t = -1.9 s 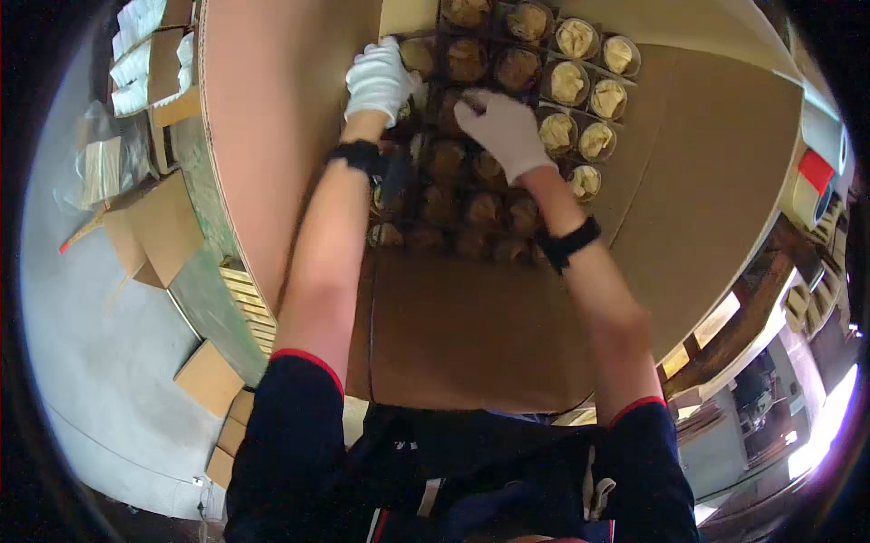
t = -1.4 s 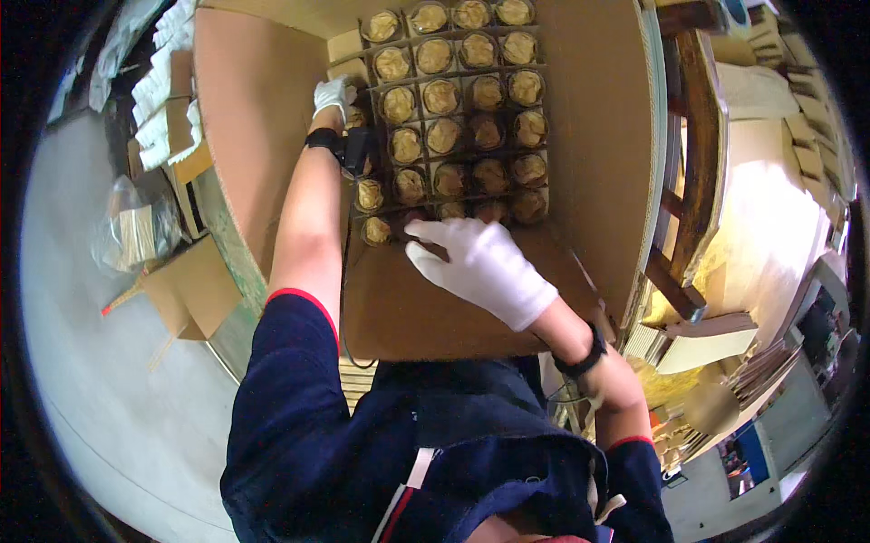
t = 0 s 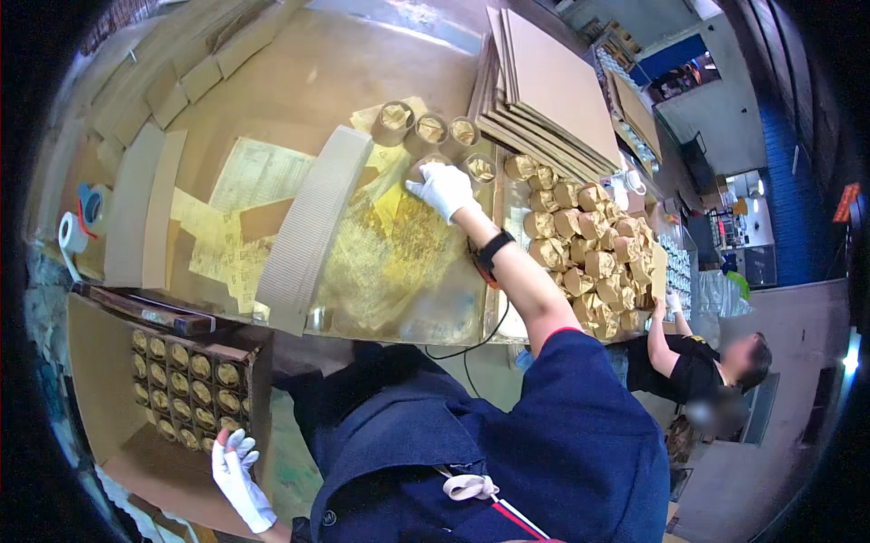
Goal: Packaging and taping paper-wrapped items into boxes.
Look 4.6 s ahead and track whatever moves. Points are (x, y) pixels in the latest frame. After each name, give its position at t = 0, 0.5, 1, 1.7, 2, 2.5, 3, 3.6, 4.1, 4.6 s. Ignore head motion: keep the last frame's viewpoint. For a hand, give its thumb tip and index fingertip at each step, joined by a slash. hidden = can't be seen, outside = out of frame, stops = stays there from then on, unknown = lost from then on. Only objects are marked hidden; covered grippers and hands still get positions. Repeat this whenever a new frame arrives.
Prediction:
orange tape dispenser: hidden hidden hidden (497, 262) (497, 262) (497, 262) (496, 258) (501, 263) (520, 268) (520, 268)
wrapped item in cardboard sleeve: (430, 171) (168, 422) (144, 417) (127, 450) hidden hidden hidden hidden hidden hidden
wrapped item in cardboard sleeve: (478, 168) (478, 168) (478, 168) (478, 168) (478, 168) (478, 168) (478, 168) (478, 168) (475, 174) (470, 153)
left hand: (225, 445)/(221, 429) (280, 478)/(246, 463) (286, 497)/(277, 485) (298, 497)/(282, 484) (273, 456)/(260, 441) (340, 386)/(348, 367) (377, 350)/(382, 335) (435, 314)/(441, 298) (412, 181)/(408, 171) (417, 186)/(416, 169)
right hand: (407, 184)/(424, 181) (168, 408)/(183, 402) (148, 426)/(146, 414) (206, 487)/(209, 479) (263, 446)/(262, 437) (388, 362)/(383, 357) (477, 275)/(483, 268) (494, 279)/(491, 283) (471, 190)/(491, 173) (456, 158)/(485, 139)

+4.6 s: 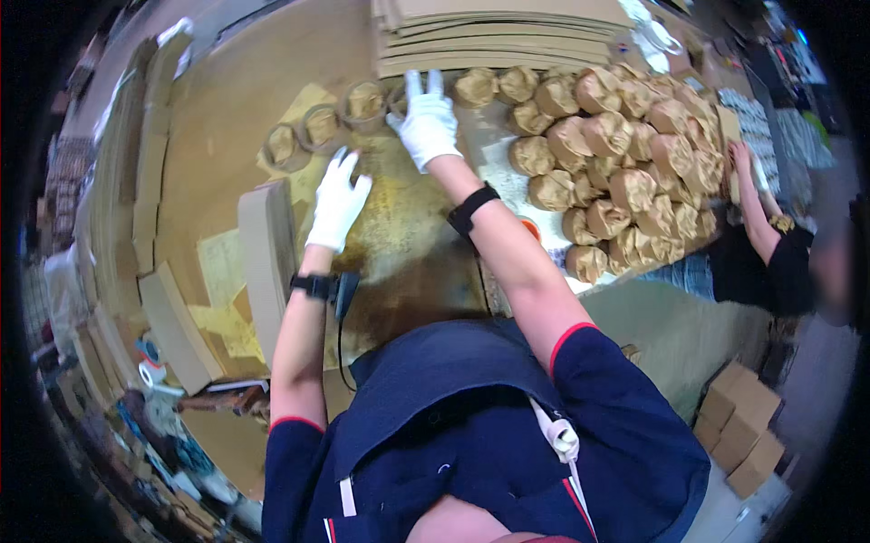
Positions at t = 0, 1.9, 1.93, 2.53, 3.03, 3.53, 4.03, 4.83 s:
brown paper-wrapped item: (608, 133) (608, 133) (608, 133) (608, 133) (621, 158) (574, 202) (511, 245) (500, 239)
left hand: (362, 177)/(355, 156) (278, 294)/(277, 279) (279, 294)/(277, 279) (304, 318)/(269, 299) (326, 332)/(294, 303) (319, 329)/(293, 300) (311, 323)/(284, 298) (307, 322)/(275, 290)
right hand: (391, 117)/(416, 73) (594, 238)/(587, 238) (593, 238)/(586, 238) (693, 218)/(692, 213) (616, 165)/(644, 165) (569, 259)/(586, 210) (519, 277)/(533, 245) (512, 264)/(526, 238)

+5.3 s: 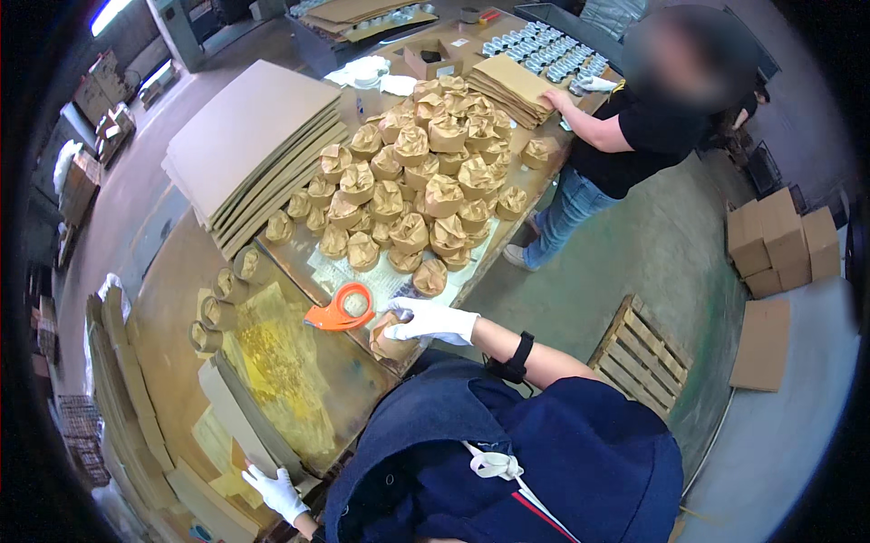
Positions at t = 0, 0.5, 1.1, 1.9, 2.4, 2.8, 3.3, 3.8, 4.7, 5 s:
orange tape dispenser: (341, 310) (341, 310) (341, 310) (341, 310) (341, 310) (341, 310) (338, 357) (336, 362) (313, 310) (313, 310)
brown paper-wrapped item: (393, 335) (355, 361) (301, 402) (278, 374) (301, 376) (318, 371) (320, 374) (307, 375) (189, 332) (191, 328)
corrugated cardboard strip: (245, 424) (309, 387) (281, 377) (272, 372) (303, 376) (318, 371) (319, 373) (305, 374) (191, 335) (195, 334)
left hand: (278, 472)/(244, 462) (342, 425)/(342, 411) (305, 409)/(289, 399) (291, 382)/(274, 384) (310, 369)/(282, 360) (337, 377)/(301, 362) (342, 384)/(298, 361) (321, 381)/(295, 364) (208, 327)/(176, 318) (213, 337)/(188, 325)
right hand: (388, 337)/(380, 313) (346, 356)/(342, 340) (294, 392)/(280, 355) (276, 373)/(298, 375) (280, 364)/(306, 365) (321, 365)/(342, 355) (331, 342)/(346, 344) (336, 359)/(366, 358) (347, 167)/(368, 163) (345, 182)/(379, 167)

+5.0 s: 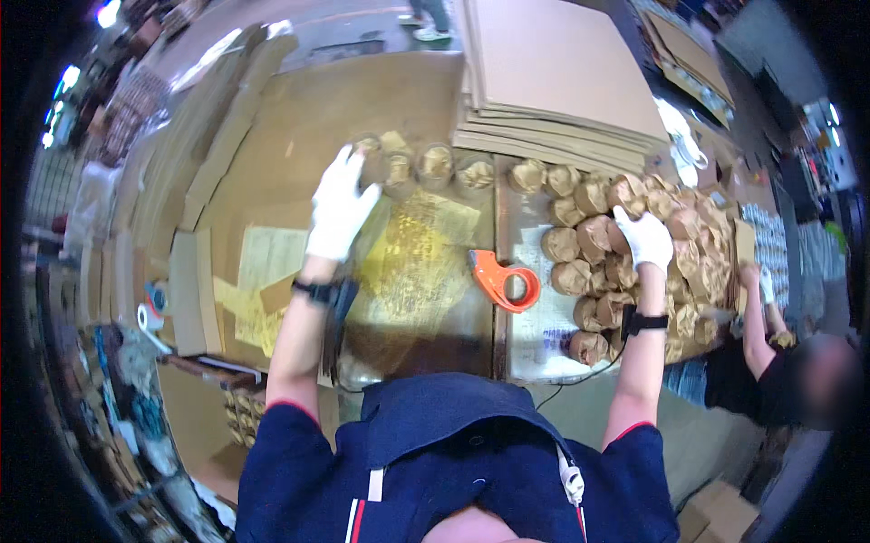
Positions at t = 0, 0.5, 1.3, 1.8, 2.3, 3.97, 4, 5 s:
orange tape dispenser: (504, 281) (504, 281) (504, 281) (504, 281) (504, 281) (486, 268) (486, 267) (467, 345)
brown paper-wrapped item: (624, 233) (621, 226) (526, 312) (492, 325) (422, 327) (442, 321) (442, 321) (427, 327)
corrugated cardboard strip: hidden (312, 269) (319, 278) (410, 319) (421, 309) (445, 321) (445, 320) (425, 332)
left hand: (374, 188)/(360, 152) (311, 310)/(290, 282) (305, 336)/(287, 308) (395, 369)/(410, 359) (407, 376)/(423, 368) (448, 337)/(431, 297) (449, 337)/(430, 298) (434, 346)/(422, 310)
right hand: (616, 210)/(640, 224) (615, 223)/(633, 219) (541, 314)/(530, 289) (499, 328)/(501, 300) (417, 324)/(424, 311) (478, 294)/(501, 297) (486, 282)/(517, 290) (463, 348)/(493, 355)

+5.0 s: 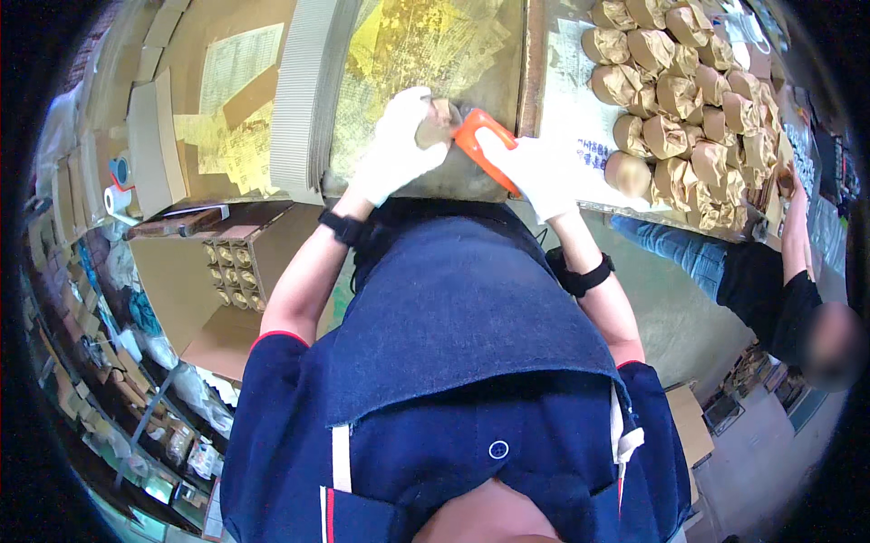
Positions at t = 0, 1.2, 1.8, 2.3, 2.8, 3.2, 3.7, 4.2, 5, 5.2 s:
orange tape dispenser: (487, 147) (535, 77) (535, 77) (535, 77) (535, 77) (535, 77) (535, 77) (529, 65) (478, 136) (471, 122)
brown paper-wrapped item: (436, 121) outside stops
corrugated cardboard strip: (434, 128) outside stops
brown paper-wrapped item: (614, 84) (612, 81) (617, 95) (414, 109) (410, 88) (403, 64) (430, 95) (454, 97) (424, 97) (415, 122)
corrugated cardboard strip: hidden (314, 53) (317, 72) (409, 98) (411, 86) (403, 65) (431, 99) (459, 100) (427, 98) (416, 131)
left hand: (443, 145)/(432, 97) (315, 90)/(287, 61) (361, 110)/(323, 92) (409, 191)/(430, 176) (390, 85)/(383, 73) (414, 78)/(401, 63) (444, 120)/(425, 61) (458, 128)/(451, 73) (431, 120)/(418, 84) (425, 150)/(407, 114)
right hand: (482, 148)/(517, 166) (596, 66)/(625, 79) (621, 90)/(633, 73) (412, 100)/(415, 86) (401, 52)/(435, 41) (401, 58)/(424, 66) (453, 90)/(437, 76) (510, 90)/(545, 95) (475, 133)/(497, 161) (473, 111)/(493, 147)

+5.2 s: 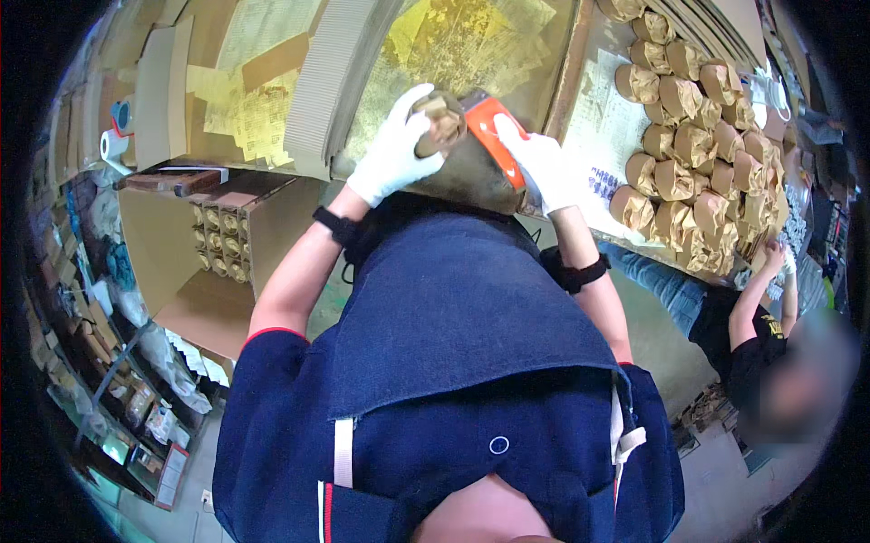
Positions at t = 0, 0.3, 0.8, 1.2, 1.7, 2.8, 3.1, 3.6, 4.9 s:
orange tape dispenser: (495, 133) (578, 92) (575, 107) (575, 107) (575, 107) (575, 107) (575, 107) (575, 107) (517, 156)
brown paper-wrapped item: (439, 122) (433, 124) outside outside outside hidden hidden hidden hidden
corrugated cardboard strip: (436, 130) (432, 130) outside outside outside hidden hidden hidden hidden
brown paper-wrapped item: (680, 95) (680, 95) (680, 95) (689, 98) (682, 110) (459, 91) (453, 89) (451, 102) (473, 100)
corrugated cardboard strip: hidden hidden hidden outside (335, 39) (456, 86) (448, 81) (450, 103) (474, 100)
left hand: (443, 151)/(432, 112) (447, 165)/(460, 114) outside (387, 47)/(405, 7) (303, 115)/(285, 71) (444, 78)/(437, 59) (454, 76)/(427, 39) (468, 121)/(437, 61) (465, 127)/(476, 73)
right hand: (499, 123)/(509, 159) (558, 112)/(583, 126) (629, 130)/(631, 131) (675, 78)/(684, 102) (676, 98)/(690, 99) (480, 51)/(476, 63) (469, 51)/(471, 55) (464, 92)/(474, 102) (522, 156)/(529, 182)

